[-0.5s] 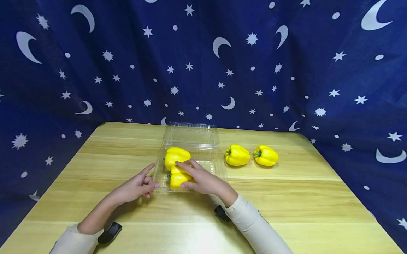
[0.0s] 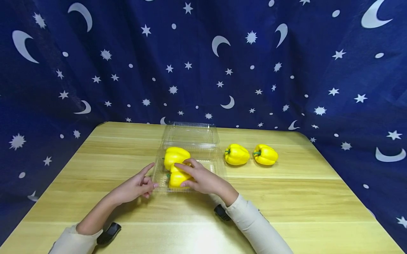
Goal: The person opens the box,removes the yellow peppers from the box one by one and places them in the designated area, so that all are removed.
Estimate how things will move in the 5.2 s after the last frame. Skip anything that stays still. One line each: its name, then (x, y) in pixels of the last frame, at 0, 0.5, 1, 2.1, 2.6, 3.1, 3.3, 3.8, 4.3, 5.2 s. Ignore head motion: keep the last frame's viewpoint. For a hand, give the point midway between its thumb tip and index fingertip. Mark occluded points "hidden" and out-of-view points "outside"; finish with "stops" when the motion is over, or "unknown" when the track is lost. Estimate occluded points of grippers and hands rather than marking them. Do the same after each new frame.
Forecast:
yellow bell pepper: (181, 176) (185, 171) (200, 162) (242, 167) (244, 170) (243, 173) stops
right hand: (181, 177) (187, 170) (204, 161) (248, 166) (249, 168) stops

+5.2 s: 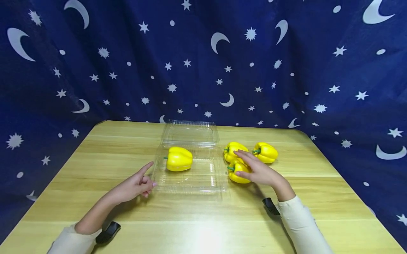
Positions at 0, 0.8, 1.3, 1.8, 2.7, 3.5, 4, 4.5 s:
yellow bell pepper: (179, 159) (179, 159) (179, 159) (181, 160) (182, 161) (184, 155) (212, 152) (239, 151)
right hand: (240, 163) (201, 152) (200, 160) (185, 157) (183, 159) (187, 154) (216, 151) (246, 150)

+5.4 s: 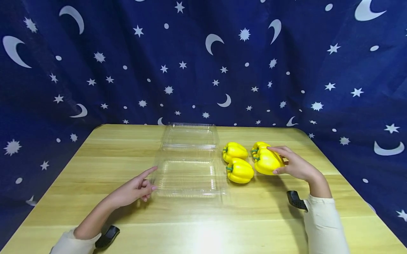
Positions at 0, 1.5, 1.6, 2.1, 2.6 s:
yellow bell pepper: (268, 161) (270, 170) stops
right hand: (277, 161) (276, 170) stops

